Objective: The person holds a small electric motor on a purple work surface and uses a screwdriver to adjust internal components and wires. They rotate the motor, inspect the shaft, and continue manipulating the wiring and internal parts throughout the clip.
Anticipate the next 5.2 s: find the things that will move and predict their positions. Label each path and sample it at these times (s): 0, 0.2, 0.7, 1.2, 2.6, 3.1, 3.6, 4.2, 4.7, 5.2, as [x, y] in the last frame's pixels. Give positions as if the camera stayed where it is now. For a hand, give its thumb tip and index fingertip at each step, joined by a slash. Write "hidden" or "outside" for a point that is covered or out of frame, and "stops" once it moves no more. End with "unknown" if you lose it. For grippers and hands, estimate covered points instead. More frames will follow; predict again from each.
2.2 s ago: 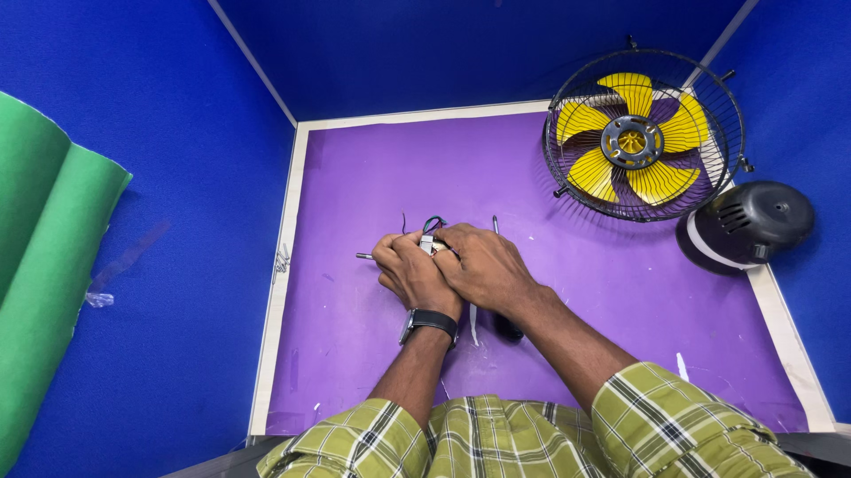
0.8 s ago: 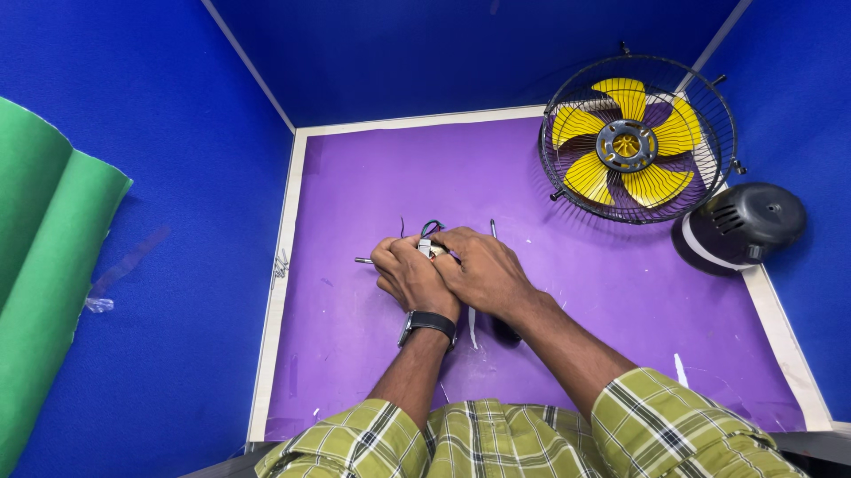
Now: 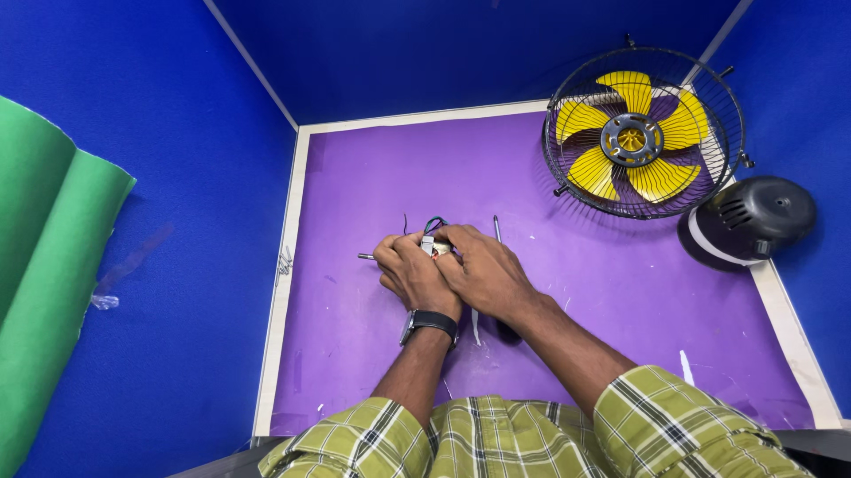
small metal electric motor with wires: [429, 250] [428, 251] [429, 251] [429, 250] [425, 258] [435, 231] [442, 225] [443, 249] [403, 262] [375, 252]
left hand: [438, 248]/[414, 234] [435, 245]/[413, 235] [439, 246]/[415, 236] [440, 245]/[414, 236] [453, 268]/[402, 253] [453, 248]/[412, 235] [475, 256]/[428, 220] [461, 277]/[440, 259] [419, 292]/[403, 271] [316, 283]/[306, 287]
right hand: [442, 254]/[438, 236] [442, 255]/[437, 237] [440, 255]/[438, 238] [442, 256]/[435, 243] [464, 244]/[449, 258] [468, 230]/[460, 221] [464, 215]/[451, 201] [446, 256]/[456, 236] [405, 281]/[419, 241] [370, 271]/[393, 217]

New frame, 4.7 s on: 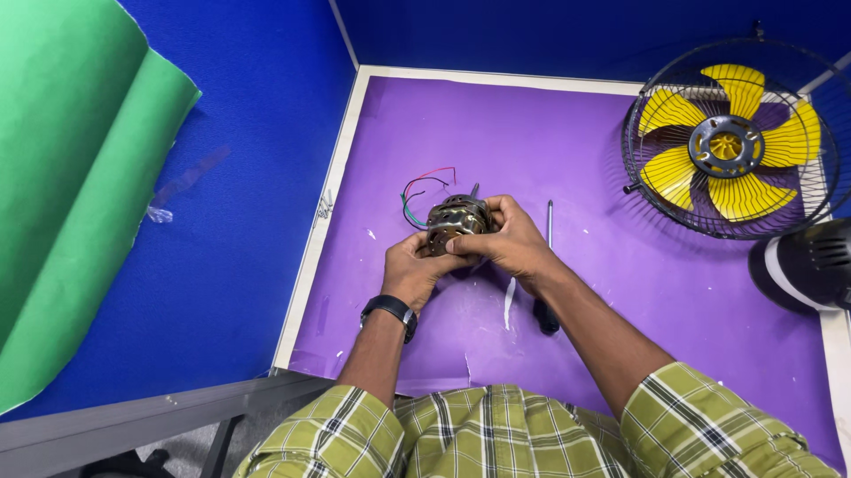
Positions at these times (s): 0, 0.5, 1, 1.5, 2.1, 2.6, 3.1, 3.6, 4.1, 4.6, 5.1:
small metal electric motor with wires: [456, 226] [430, 208] [412, 188] [401, 177] [396, 174] [399, 178] [416, 189] [401, 202] [412, 204] [431, 198] [463, 189]
small silver screw: hidden hidden hidden hidden hidden [335, 176] [355, 180] [379, 185] [443, 184] hidden hidden
left hand: [466, 259]/[453, 234] [362, 226]/[351, 227] [336, 200]/[310, 201] [333, 183]/[319, 192] [328, 181]/[324, 188] [331, 181]/[326, 176] [371, 185]/[374, 184] [373, 191]/[375, 183] [409, 229]/[369, 199] [425, 241]/[414, 204] [455, 210]/[433, 170]
right hand: [455, 245]/[476, 208] [422, 226]/[456, 177] [402, 204]/[435, 164] [390, 193]/[421, 153] [390, 193]/[418, 152] [390, 195]/[421, 156] [410, 219]/[443, 161] [403, 185]/[404, 174] [455, 171]/[442, 172] [435, 224]/[452, 183] [462, 209]/[470, 204]

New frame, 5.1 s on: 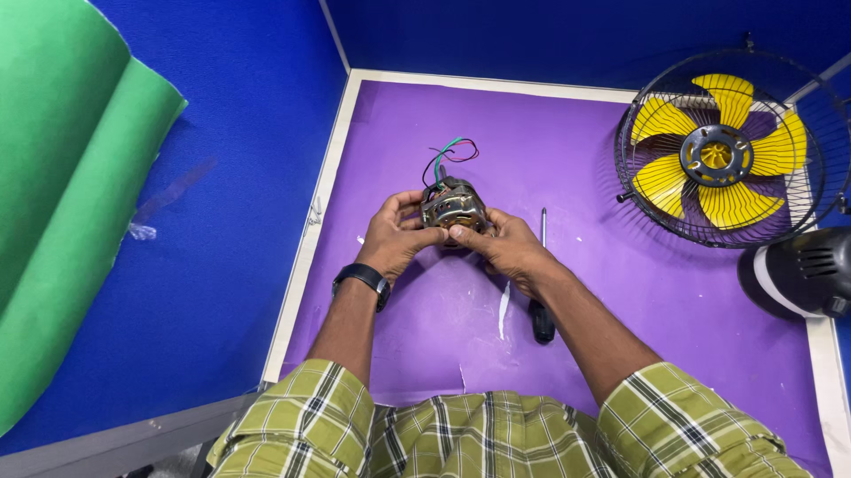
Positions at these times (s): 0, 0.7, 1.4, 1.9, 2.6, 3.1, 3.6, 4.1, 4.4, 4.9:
small metal electric motor with wires: [453, 211] [456, 213] [483, 212] [474, 220] [475, 220] [488, 216] [490, 213] [483, 216] stops
small silver screw: hidden hidden hidden hidden hidden hidden hidden hidden [542, 200] [517, 216]
left hand: [446, 234]/[423, 191] [448, 244]/[430, 199] [459, 236]/[412, 213] [452, 243]/[451, 239] [483, 254]/[456, 195] [475, 212]/[466, 197] [467, 211]/[469, 198] [481, 198]/[473, 197] [478, 198]/[471, 197] [470, 205]/[469, 193]
right hand: [453, 233]/[461, 225] [457, 237]/[466, 215] [476, 242]/[498, 202] [469, 258]/[495, 193] [493, 259]/[496, 196] [514, 227]/[511, 210] [514, 218]/[515, 213] [508, 223]/[511, 212] [536, 198]/[529, 188] [513, 196]/[512, 200]

